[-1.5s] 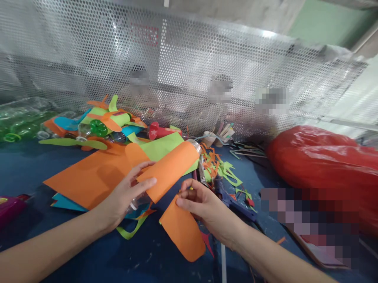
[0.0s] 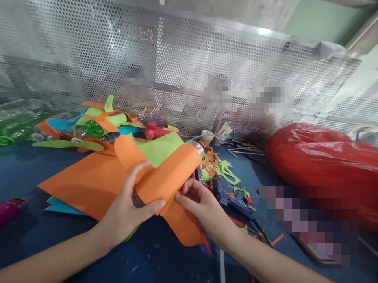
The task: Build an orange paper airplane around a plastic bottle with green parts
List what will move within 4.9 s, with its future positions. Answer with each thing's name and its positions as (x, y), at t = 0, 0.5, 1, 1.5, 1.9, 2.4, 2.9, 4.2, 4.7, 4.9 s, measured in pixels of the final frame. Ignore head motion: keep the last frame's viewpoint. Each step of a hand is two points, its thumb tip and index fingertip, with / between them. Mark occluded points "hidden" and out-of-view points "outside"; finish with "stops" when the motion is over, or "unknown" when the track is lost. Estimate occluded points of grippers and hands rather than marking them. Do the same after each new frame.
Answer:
plastic bottle wrapped in orange paper: (168, 175) (168, 177) (169, 179) (170, 178) (171, 179) (164, 176) (171, 183) (168, 183) (158, 176) (154, 174)
orange paper wing: (184, 222) (182, 223) (183, 224) (184, 225) (184, 228) (179, 224) (178, 237) (182, 240) (174, 237) (171, 233)
left hand: (164, 194)/(150, 164) (151, 180)/(143, 160) (156, 179)/(150, 161) (152, 177)/(148, 159) (155, 181)/(150, 162) (147, 172)/(142, 155) (154, 176)/(146, 158) (151, 175)/(129, 144) unknown
right hand: (175, 195)/(186, 194) (173, 193)/(176, 195) (174, 193)/(175, 196) (172, 200)/(176, 195) (170, 206)/(177, 199) (178, 190)/(171, 193) (170, 210)/(162, 204) (165, 214)/(158, 203) (163, 215)/(160, 214) (165, 212)/(159, 205)

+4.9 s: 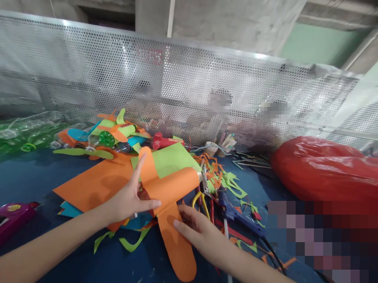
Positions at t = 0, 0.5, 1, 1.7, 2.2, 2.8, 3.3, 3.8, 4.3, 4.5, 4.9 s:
plastic bottle wrapped in orange paper: (160, 183) (152, 178) (146, 174) (145, 172) (137, 165) (132, 166) (130, 175) stops
orange paper wing: (177, 244) (150, 219) (127, 213) (124, 207) (116, 199) (107, 199) (96, 197) stops
lime green paper sheet: (173, 162) (173, 162) (173, 162) (173, 162) (173, 162) (173, 162) (173, 162) (176, 174) (183, 184) (191, 193) (210, 213)
blue hot glue gun: (235, 214) (235, 214) (235, 214) (235, 214) (235, 214) (235, 214) (235, 214) (236, 216) (241, 203) (244, 205) (249, 210)
right hand: (171, 220)/(165, 214) (166, 239)/(160, 228) (168, 243)/(161, 242) (167, 249)/(161, 245) (167, 250)/(160, 246) (169, 253)/(160, 247) (188, 255)/(190, 251) (243, 230)/(240, 215) (242, 210)/(241, 202) (214, 205)/(215, 191) (214, 199)/(211, 183)

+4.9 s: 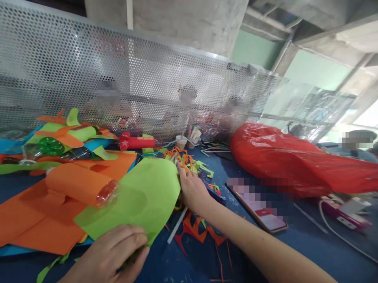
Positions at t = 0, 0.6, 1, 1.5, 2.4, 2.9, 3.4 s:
lime green paper sheet: (136, 201) (138, 207) (137, 199) (143, 205) (142, 211) (139, 212) (139, 208)
left hand: (147, 246)/(151, 245) (155, 274)/(168, 255) (136, 264)/(137, 240) (133, 245)/(134, 234) (128, 265)/(133, 267) (108, 254)/(116, 251) (109, 248)/(115, 245)
right hand: (181, 187)/(179, 173) (178, 181)/(172, 171) (148, 265)/(153, 229) (155, 279)/(154, 238) (173, 250)/(172, 259) (173, 242)/(173, 251) (170, 231)/(170, 233)

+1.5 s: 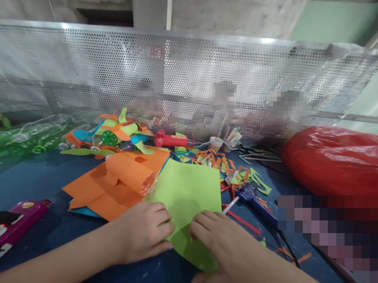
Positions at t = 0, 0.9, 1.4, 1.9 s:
left hand: (174, 243)/(174, 231) (171, 262)/(175, 265) (152, 243)/(157, 242) (152, 237)/(156, 236)
right hand: outside/(193, 242) (215, 264)/(215, 273) (215, 255)/(214, 264) (209, 241)/(210, 243)

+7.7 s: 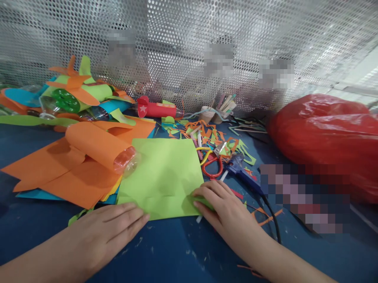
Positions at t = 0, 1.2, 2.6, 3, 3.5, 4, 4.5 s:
left hand: (117, 231)/(150, 223) (125, 228)/(151, 218) (129, 232)/(156, 219) (141, 239)/(162, 220) (140, 237)/(162, 220) (132, 211)/(141, 186) (130, 212)/(145, 208)
right hand: (196, 201)/(193, 201) (205, 189)/(202, 193) (201, 202)/(204, 203) (202, 202)/(206, 200) (202, 202)/(204, 196) (200, 201)/(202, 198) (201, 203)/(206, 207)

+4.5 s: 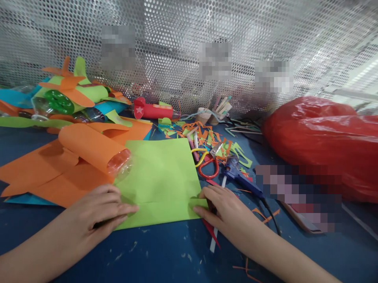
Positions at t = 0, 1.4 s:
left hand: (124, 215)/(140, 211) (120, 238)/(154, 230)
right hand: (197, 205)/(202, 208) (196, 212)/(179, 205)

